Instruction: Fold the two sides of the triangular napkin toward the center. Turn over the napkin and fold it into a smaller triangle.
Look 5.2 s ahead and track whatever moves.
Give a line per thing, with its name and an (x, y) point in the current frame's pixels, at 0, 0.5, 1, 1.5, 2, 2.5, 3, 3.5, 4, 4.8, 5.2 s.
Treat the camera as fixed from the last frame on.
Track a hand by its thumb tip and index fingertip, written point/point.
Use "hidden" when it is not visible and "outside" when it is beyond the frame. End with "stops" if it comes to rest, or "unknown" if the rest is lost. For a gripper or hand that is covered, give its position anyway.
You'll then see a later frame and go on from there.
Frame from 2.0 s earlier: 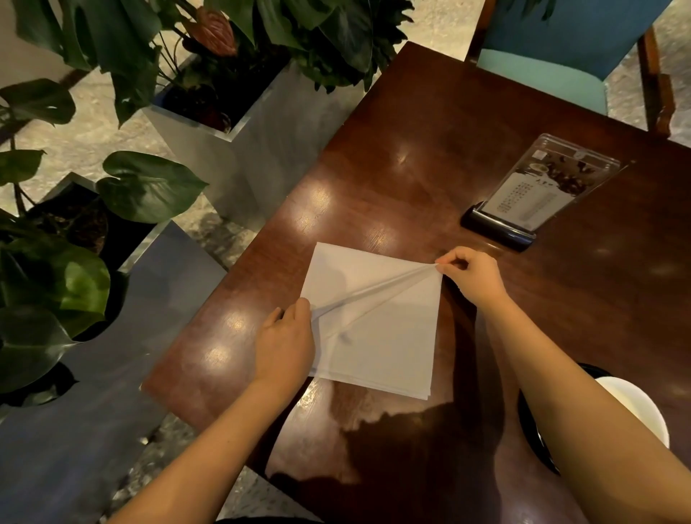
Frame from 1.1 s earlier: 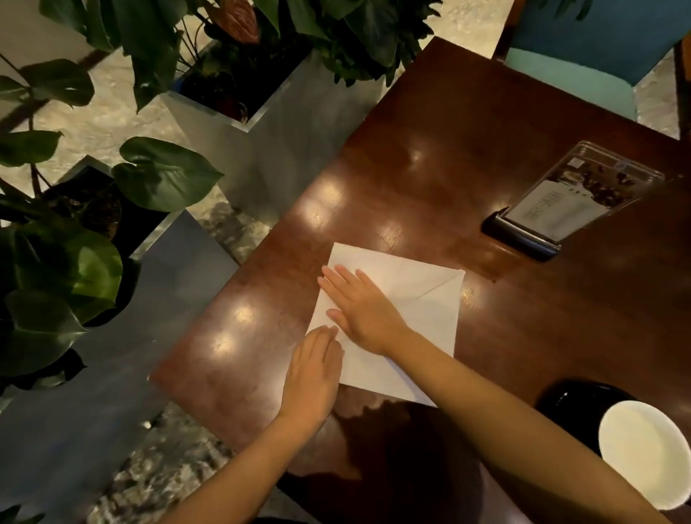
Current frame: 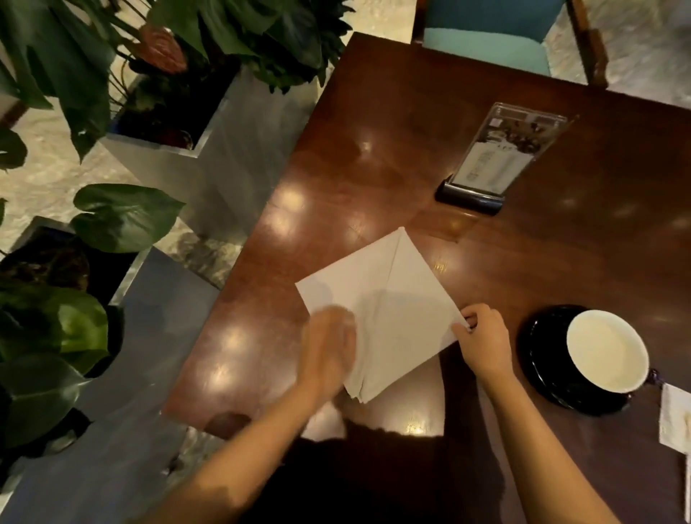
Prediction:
large white folded napkin: (382, 313) (384, 315) (391, 274) (395, 252) (371, 311) (373, 299) (372, 300) (371, 299) (371, 301) (371, 295) (373, 284)
left hand: (346, 323)/(352, 325) (318, 291)/(306, 292) (306, 246)/(309, 229) (299, 226)/(304, 222) (304, 277)/(304, 273) (368, 361)/(367, 337) (374, 355)/(376, 341) (372, 348)/(371, 341) (372, 357)/(371, 348) (364, 346)/(364, 350) (332, 327)/(342, 313)
right hand: (460, 322)/(460, 316) (460, 316)/(463, 321) (490, 259)/(492, 252) (492, 234)/(496, 234) (444, 292)/(447, 293) (397, 336)/(396, 318) (397, 349)/(392, 338) (396, 373)/(393, 342) (411, 355)/(407, 331) (439, 283)/(445, 255) (424, 324)/(429, 279)

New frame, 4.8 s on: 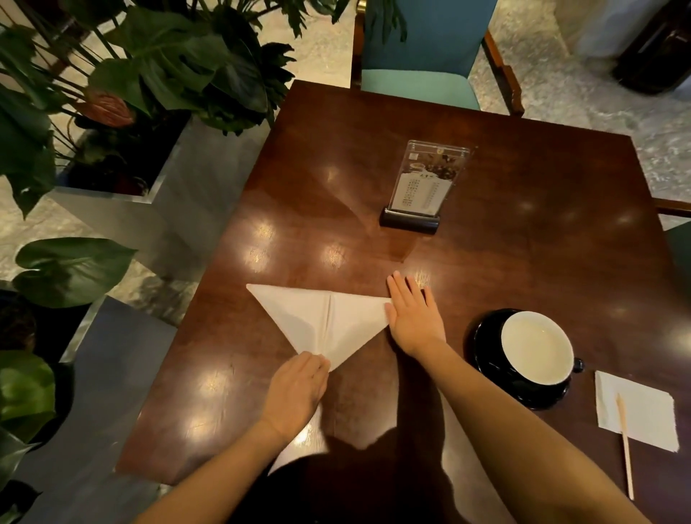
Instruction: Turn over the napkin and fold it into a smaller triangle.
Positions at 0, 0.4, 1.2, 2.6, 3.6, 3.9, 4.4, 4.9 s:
large white folded napkin: (326, 321) (326, 310) (334, 318) (332, 320) (342, 335) (348, 344) (356, 346) (352, 336)
left hand: (322, 372)/(323, 375) (290, 356)/(300, 342) (299, 344)/(301, 338) (288, 333)/(290, 317) (290, 343)/(292, 338) (292, 347)/(294, 344) (297, 362)/(301, 357) (295, 353)/(299, 346)
right hand: (388, 302)/(393, 274) (377, 343)/(377, 299) (295, 237)/(298, 214) (296, 239)/(303, 242) (381, 332)/(388, 334) (398, 382)/(407, 385) (412, 385)/(419, 391) (409, 361)/(411, 366)

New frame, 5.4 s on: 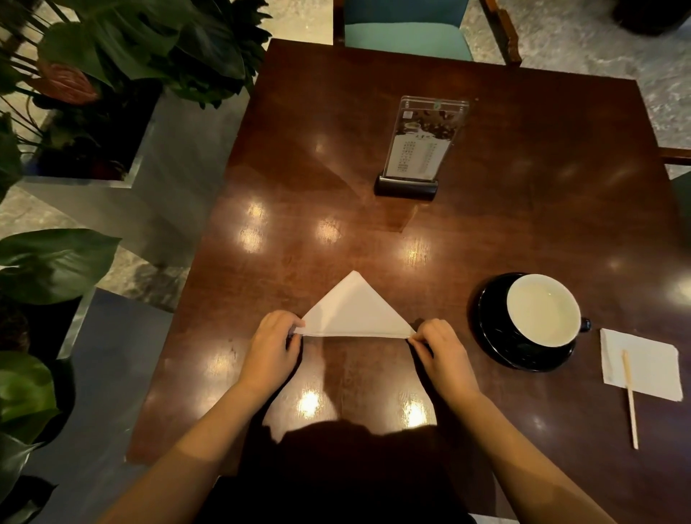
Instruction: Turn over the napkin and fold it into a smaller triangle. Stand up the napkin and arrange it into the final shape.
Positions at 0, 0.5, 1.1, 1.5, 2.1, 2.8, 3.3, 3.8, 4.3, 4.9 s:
large white folded napkin: (354, 311) (366, 315) (353, 302) (350, 311) (322, 319) (346, 313) (351, 317) (354, 305) (355, 305) (360, 308)
left hand: (298, 335)/(303, 327) (365, 315)/(362, 286) (348, 313)/(345, 285) (327, 317)/(315, 286) (382, 287)/(376, 262) (290, 306)/(277, 280) (366, 287)/(353, 291) (350, 269)/(349, 273) (344, 312)/(351, 321) (339, 318)/(333, 339)
right hand: (412, 341)/(418, 346) (410, 334)/(417, 342) (352, 304)/(361, 273) (370, 312)/(375, 282) (381, 315)/(381, 287) (381, 312)/(382, 284) (380, 312)/(378, 282) (378, 298)/(382, 309) (404, 297)/(418, 326) (400, 301)/(398, 320)

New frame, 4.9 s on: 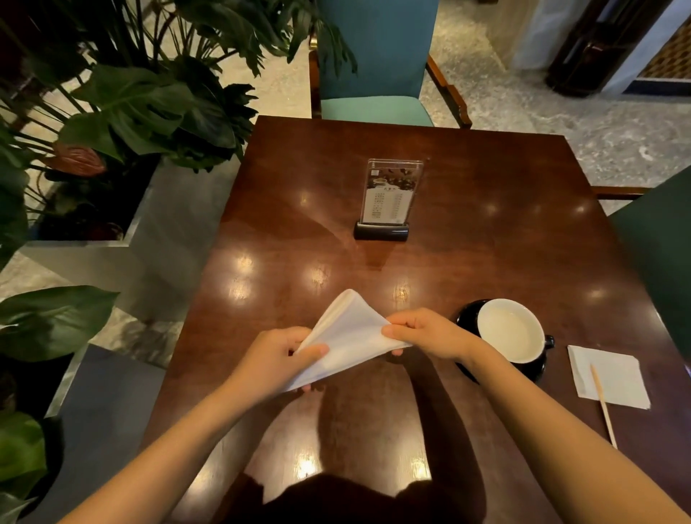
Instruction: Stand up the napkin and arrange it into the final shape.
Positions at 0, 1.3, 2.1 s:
large white folded napkin: (345, 337) (407, 335) (407, 337)
left hand: (327, 346)/(322, 365) (420, 397)/(408, 383) (408, 391)/(401, 388)
right hand: (381, 329)/(381, 347) (402, 293)/(392, 292) (435, 291)/(427, 287)

